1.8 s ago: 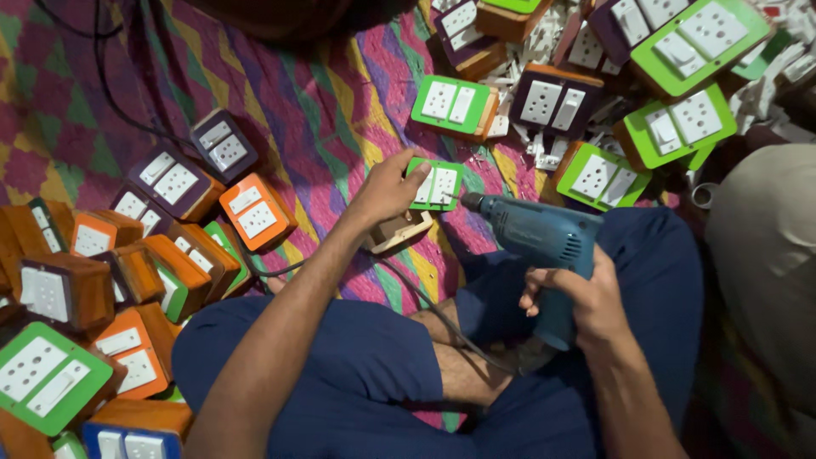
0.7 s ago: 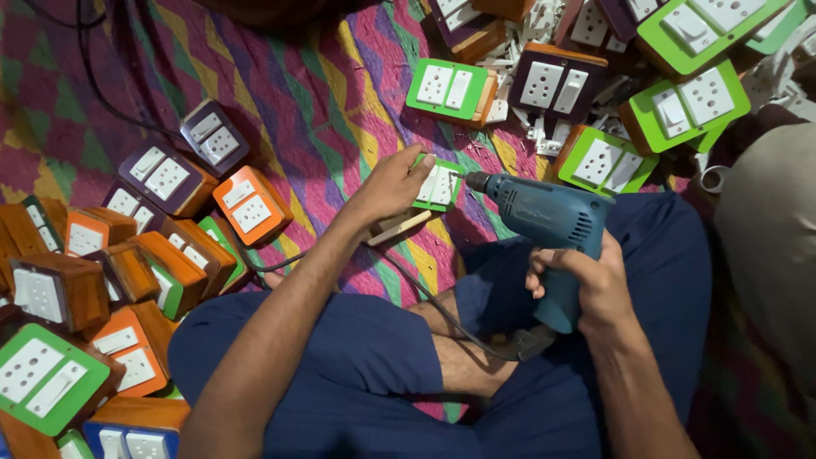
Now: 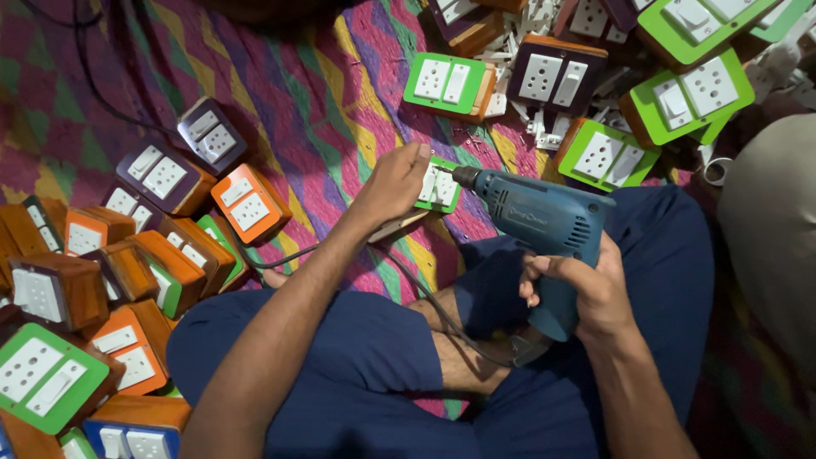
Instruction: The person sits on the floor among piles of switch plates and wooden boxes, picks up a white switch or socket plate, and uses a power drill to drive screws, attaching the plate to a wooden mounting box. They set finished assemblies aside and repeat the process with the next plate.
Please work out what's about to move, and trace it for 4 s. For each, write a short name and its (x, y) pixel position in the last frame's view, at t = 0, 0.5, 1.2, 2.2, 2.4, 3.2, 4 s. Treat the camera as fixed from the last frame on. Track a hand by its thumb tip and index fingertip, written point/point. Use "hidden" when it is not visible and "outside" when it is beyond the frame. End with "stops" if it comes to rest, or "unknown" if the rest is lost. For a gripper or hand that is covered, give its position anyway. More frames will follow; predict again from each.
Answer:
teal power drill: (542, 219) (539, 218) (526, 239) (545, 206) (528, 192) stops
green switch and socket plate: (435, 186) (439, 174) (428, 175) (410, 161) (442, 191) (527, 240) (447, 203)
left hand: (427, 149)/(417, 165) (421, 141)/(412, 156) (423, 152)/(409, 152) (382, 109)/(410, 129) (415, 132)/(455, 159) (512, 219)/(528, 211) (451, 156)/(450, 171)
right hand: (543, 262)/(537, 227) (541, 262)/(532, 227) (523, 280)/(520, 240) (551, 237)/(564, 222) (556, 247)/(585, 246) (498, 265)/(517, 273) (527, 275)/(528, 273)

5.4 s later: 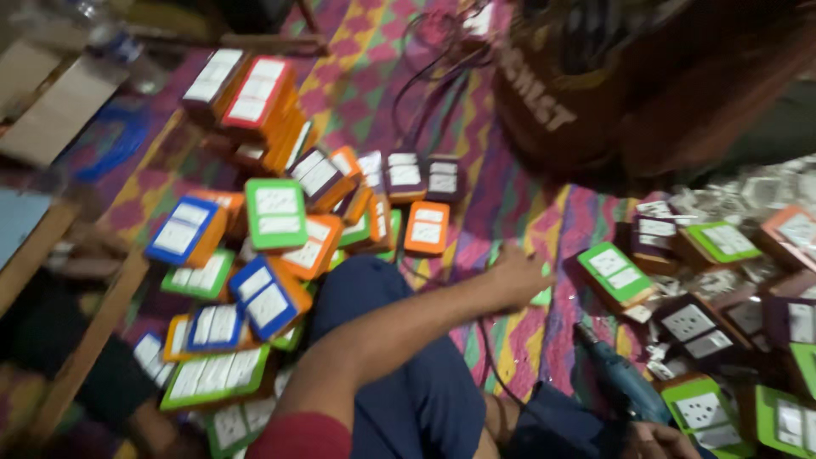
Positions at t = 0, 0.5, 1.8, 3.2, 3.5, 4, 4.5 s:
teal power drill: (625, 380) (625, 380) (625, 380) (628, 387) (637, 382) outside hidden
green switch and socket plate: (529, 280) hidden (418, 218) stops
wooden mounting box: (507, 280) hidden (433, 229) stops
lime green switch and socket plate: (704, 418) (704, 418) (712, 399) (552, 325) (544, 295) (541, 278) (559, 285)
left hand: (528, 311)/(551, 278) (445, 219)/(424, 194) (513, 296)/(507, 240) (529, 340)/(545, 301) (530, 315)/(534, 274) (526, 296)/(527, 261) (540, 298)/(547, 263)
right hand: (641, 403)/(637, 406) (640, 431)/(635, 426) (675, 396)/(730, 368) (618, 409)/(678, 418) (623, 397)/(702, 401) outside outside

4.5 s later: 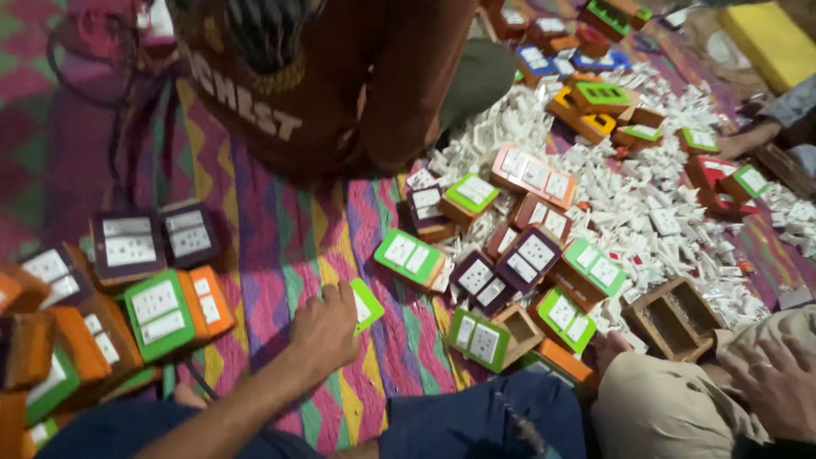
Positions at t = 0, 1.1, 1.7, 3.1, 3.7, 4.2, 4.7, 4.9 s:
lime green switch and socket plate: (362, 306) (368, 340) (370, 342) (372, 343) (371, 342) (369, 349) stops
left hand: (349, 329)/(341, 289) (366, 347)/(367, 322) (371, 349)/(365, 325) (370, 350)/(364, 330) (373, 352)/(366, 327) (369, 361)/(370, 329) (355, 367)/(365, 324) (359, 370)/(366, 317)
right hand: (757, 395)/(722, 354) outside/(454, 415) outside/(465, 402) outside/(456, 410) outside/(458, 408) outside/(449, 427) (457, 447)/(445, 425) (446, 457)/(437, 433)

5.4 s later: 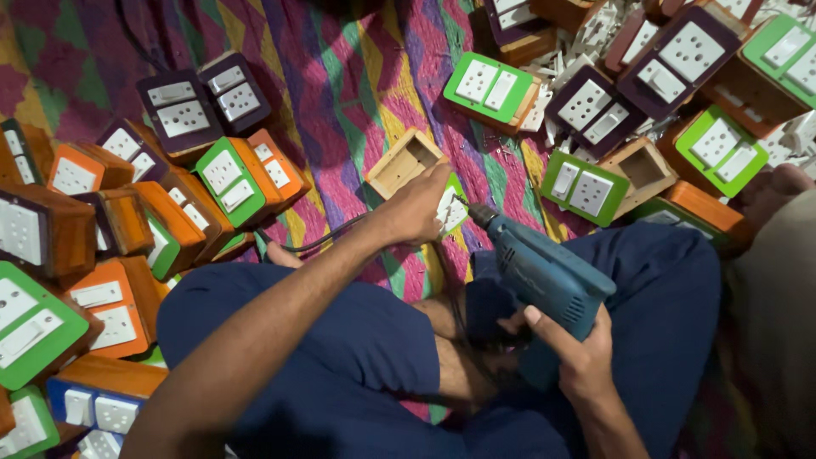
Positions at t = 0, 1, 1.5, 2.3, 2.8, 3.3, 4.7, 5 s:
teal power drill: (548, 278) (561, 266) (560, 266) (542, 278) (563, 278) (575, 293) (565, 280) (575, 289)
lime green switch and socket plate: (450, 205) (462, 183) (463, 185) (466, 186) (471, 188) (469, 185) (473, 189) (478, 188)
left hand: (437, 217)/(446, 171) (456, 195)/(459, 155) (455, 194)/(460, 157) (447, 197)/(456, 161) (444, 195)/(453, 143) (456, 208)/(453, 154) (452, 214)/(458, 200) (464, 217)/(456, 185)
right hand: (532, 315)/(530, 289) (546, 305)/(542, 274) (543, 305)/(540, 279) (522, 318)/(537, 287) (546, 321)/(552, 290) (558, 333)/(561, 308) (552, 313)/(551, 286) (555, 324)/(559, 296)

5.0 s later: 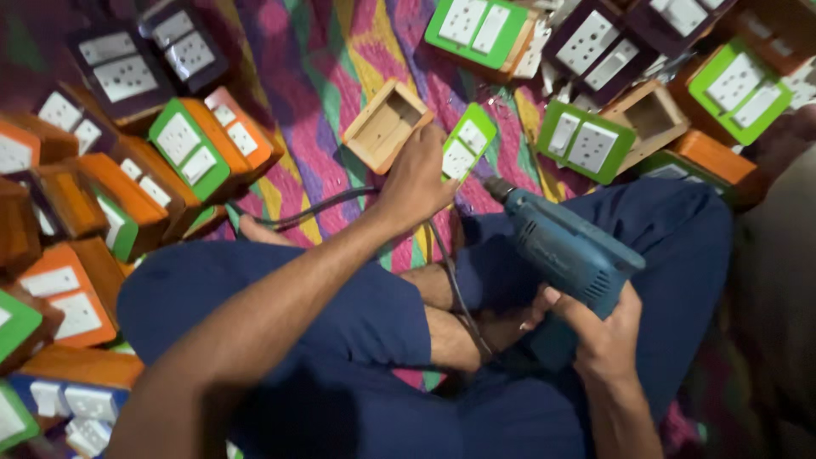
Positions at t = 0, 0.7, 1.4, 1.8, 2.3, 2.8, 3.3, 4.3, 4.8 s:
teal power drill: (571, 252) (567, 245) (573, 249) (573, 251) (582, 249) (576, 253) (595, 228) (571, 232) (630, 227)
lime green switch and socket plate: (467, 144) (467, 144) (470, 150) (470, 151) (472, 148) (468, 149) (505, 135) (508, 180) (541, 273)
left hand: (452, 177)/(442, 141) (453, 179)/(453, 132) (459, 187)/(462, 134) (462, 188)/(457, 143) (462, 191)/(460, 141) (459, 190)/(455, 140) (464, 161)/(485, 137) (529, 187)/(536, 158) (562, 241)/(566, 232)
right hand: (550, 291)/(555, 260) (551, 281)/(555, 253) (551, 285)/(556, 260) (550, 285)/(556, 262) (557, 277)/(557, 259) (551, 280)/(548, 263) (589, 275)/(567, 242) (547, 266)/(612, 234) (543, 279)/(563, 254)

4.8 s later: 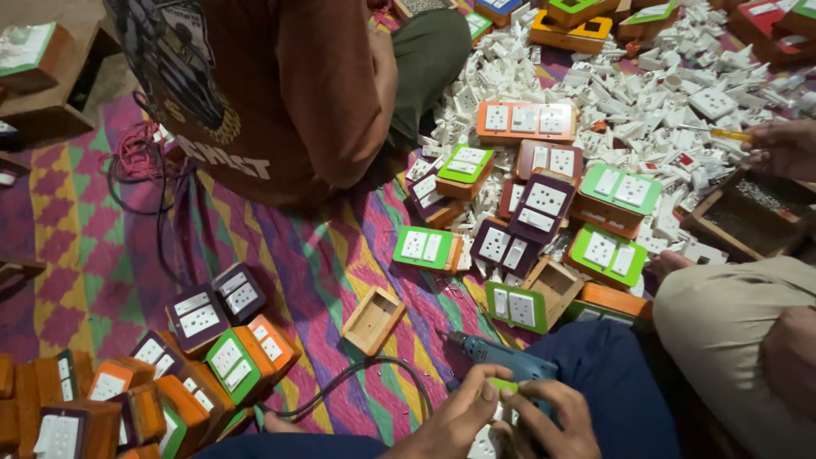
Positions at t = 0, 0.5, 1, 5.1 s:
lime green switch and socket plate: (495, 418) (497, 409) (481, 401) (159, 336)
left hand: (489, 385)/(508, 380) (488, 389)/(501, 367) (447, 358)/(480, 359) (258, 263)/(205, 262)
right hand: (505, 426)/(506, 398) (502, 409)/(520, 395) (498, 415)/(494, 397) unknown

